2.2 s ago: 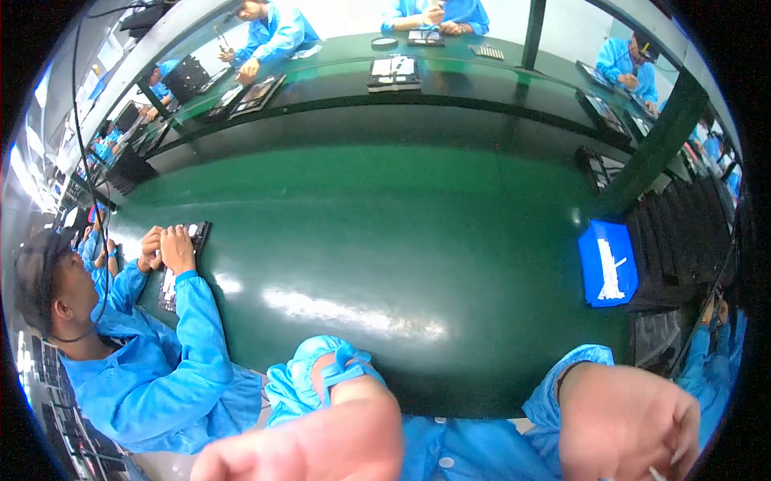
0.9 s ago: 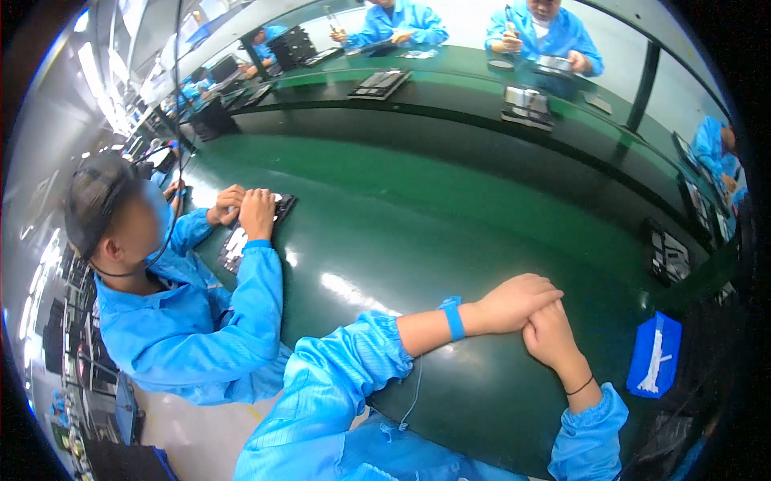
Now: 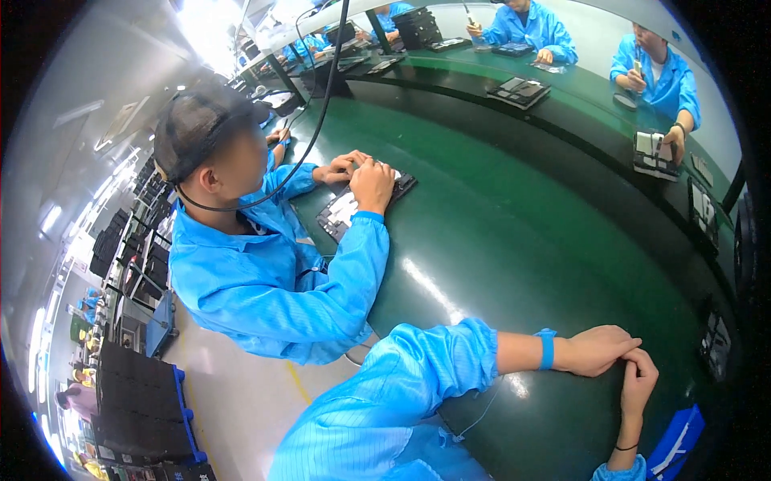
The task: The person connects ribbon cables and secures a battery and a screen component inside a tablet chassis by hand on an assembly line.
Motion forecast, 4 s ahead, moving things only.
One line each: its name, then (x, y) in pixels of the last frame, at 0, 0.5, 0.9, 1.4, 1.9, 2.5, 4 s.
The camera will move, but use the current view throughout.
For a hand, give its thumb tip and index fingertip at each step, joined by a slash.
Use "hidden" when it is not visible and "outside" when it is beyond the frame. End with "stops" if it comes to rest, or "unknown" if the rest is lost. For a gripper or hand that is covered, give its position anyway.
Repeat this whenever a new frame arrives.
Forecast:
open tablet chassis with ribbon cables: (716, 343) (716, 343) (716, 343) (703, 330) (721, 291) (637, 375) (599, 385)
left hand: (615, 361)/(636, 341) (609, 357)/(627, 352) (603, 365)/(622, 360) (603, 362)/(623, 355) (601, 351)/(620, 345) (546, 410)/(566, 339) (541, 423)/(541, 427)
right hand: (631, 360)/(626, 355) (725, 293)/(723, 289) (720, 317)/(722, 301) (709, 334)/(707, 329) (727, 314)/(728, 290) (649, 370)/(654, 349) (599, 406)/(602, 409)

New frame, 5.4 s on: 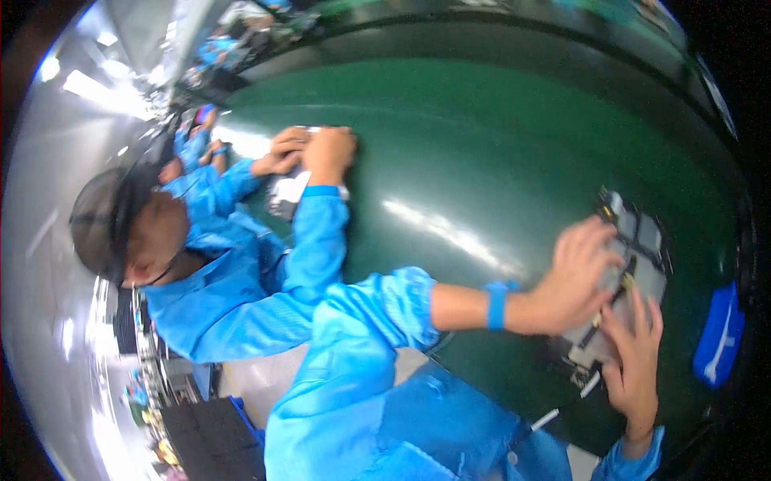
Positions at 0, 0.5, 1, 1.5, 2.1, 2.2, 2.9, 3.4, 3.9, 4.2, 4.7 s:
open tablet chassis with ribbon cables: (617, 286) (603, 301) (612, 283) (604, 295) (593, 319) (597, 317) (624, 313) (603, 299) stops
left hand: (602, 293)/(618, 259) (605, 296)/(621, 275) (595, 378)/(599, 373) (594, 374)/(595, 362) (604, 376)/(587, 361) (594, 389)/(581, 373) (611, 326)/(614, 323) (603, 318)/(606, 315) (603, 318)/(604, 313) (600, 317)/(601, 310) (600, 312)/(601, 307)
right hand: (604, 360)/(607, 320) (604, 373)/(604, 351) (605, 357)/(609, 342) (612, 349)/(613, 335) (622, 348)/(622, 338) (624, 348)/(625, 340) unknown

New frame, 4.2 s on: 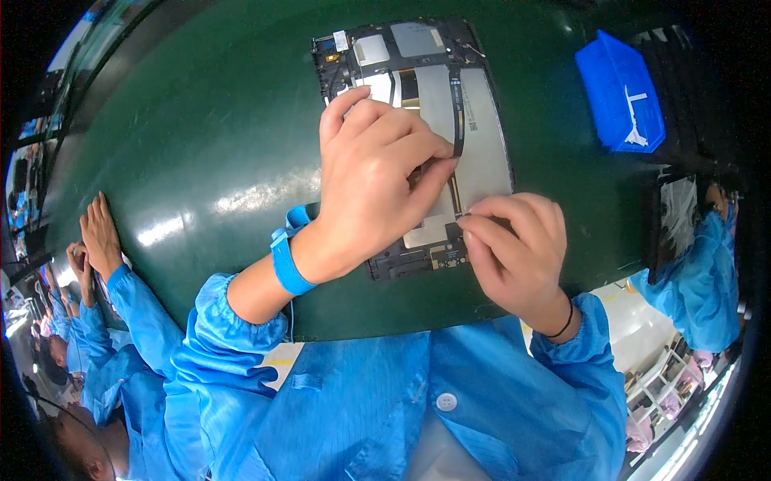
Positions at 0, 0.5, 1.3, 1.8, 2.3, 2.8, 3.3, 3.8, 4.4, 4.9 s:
open tablet chassis with ribbon cables: (416, 147) (415, 144) (415, 147) (406, 149) (313, 134) (145, 21) (120, 47) stops
open tablet chassis with ribbon cables: outside outside outside outside outside outside outside outside (466, 96) (457, 146)
left hand: (441, 164)/(434, 157) (436, 159)/(431, 154) (439, 161)/(429, 154) (420, 146)/(408, 58) (309, 93)/(272, 58) (424, 185)/(441, 171) (436, 162)/(448, 146) (422, 142)/(433, 127) (446, 232)/(363, 134) (427, 248)/(387, 169)
right hand: (473, 237)/(470, 222) (471, 234)/(468, 222) (469, 238)/(469, 224) (463, 218)/(449, 165) (474, 144)/(483, 74) outside outside outside (520, 83)/(515, 55) (525, 160)/(534, 106)

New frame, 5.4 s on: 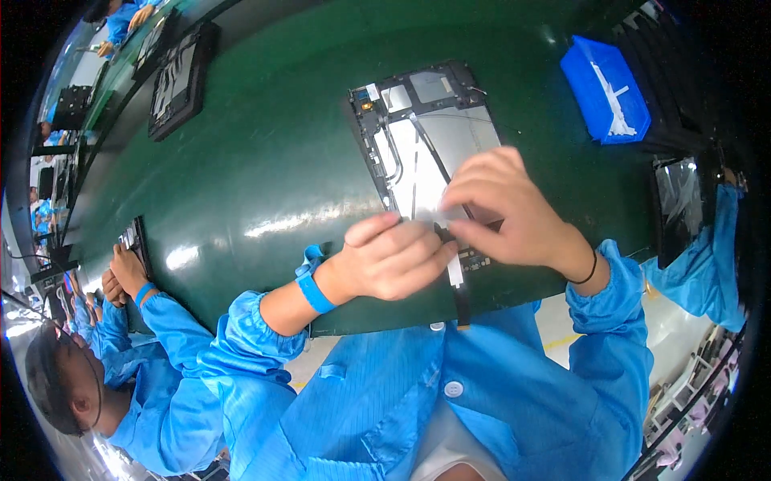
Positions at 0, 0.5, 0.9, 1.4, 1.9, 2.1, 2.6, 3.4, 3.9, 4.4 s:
left hand: (432, 248)/(445, 243) (430, 274)/(449, 265) (444, 192)/(442, 184) (433, 188)/(425, 181) (432, 184)/(424, 156) (429, 177)/(417, 131) (435, 194)/(431, 181) (471, 207)/(467, 181) (481, 224)/(491, 213) (467, 255)/(485, 246)
right hand: (463, 221)/(452, 208) (449, 217)/(455, 211) (633, 108)/(640, 95) (486, 257)/(465, 242) (475, 259)/(458, 231) (471, 213)/(462, 183) (474, 224)/(483, 208) (503, 221)/(494, 170) (487, 227)/(491, 188) (492, 232)/(486, 222)

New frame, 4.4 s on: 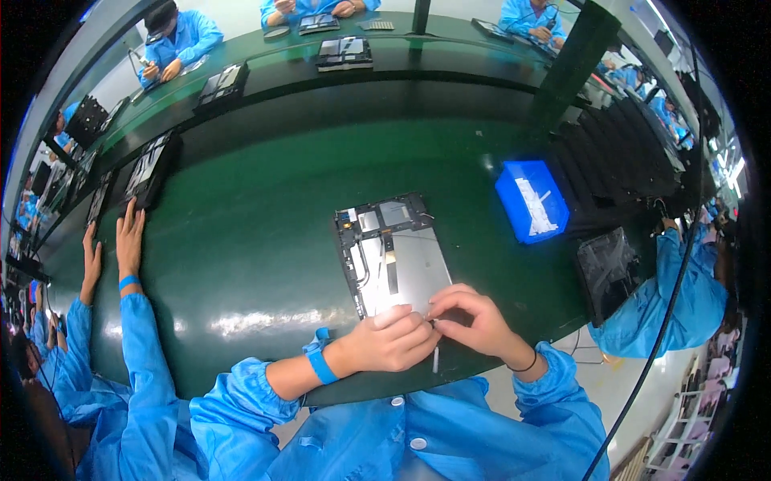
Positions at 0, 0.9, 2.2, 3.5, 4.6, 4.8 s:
open tablet chassis with ribbon cables: (395, 267) (400, 284) (403, 288) (397, 280) stops
left hand: (421, 340)/(436, 330) (416, 289)/(413, 288) (419, 287)/(409, 282) (420, 290)/(410, 288) (417, 302)/(407, 295) (421, 318)/(420, 307)
right hand: (441, 323)/(436, 314) (528, 240)/(526, 231) (442, 331)/(439, 320) stops

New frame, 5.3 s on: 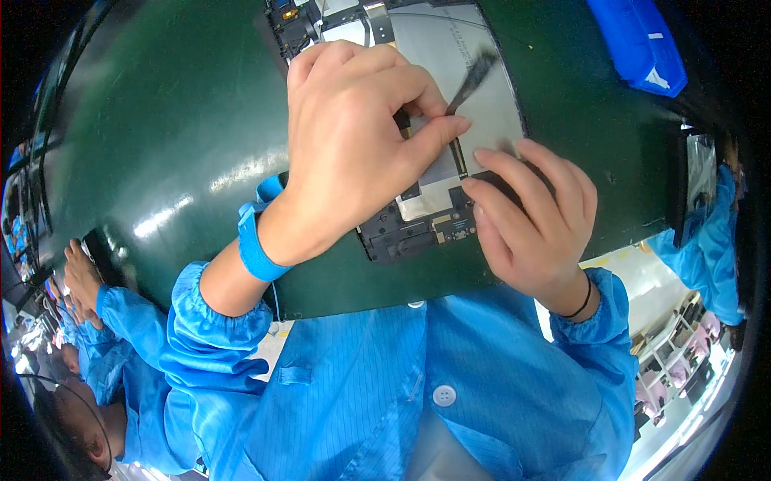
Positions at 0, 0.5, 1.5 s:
open tablet chassis with ribbon cables: (407, 106) (400, 108) (374, 93)
left hand: (452, 128)/(416, 117) (450, 126)/(413, 115) (420, 108)/(408, 67)
right hand: (489, 205)/(481, 182) (485, 208)/(478, 188) (470, 192)/(455, 133)

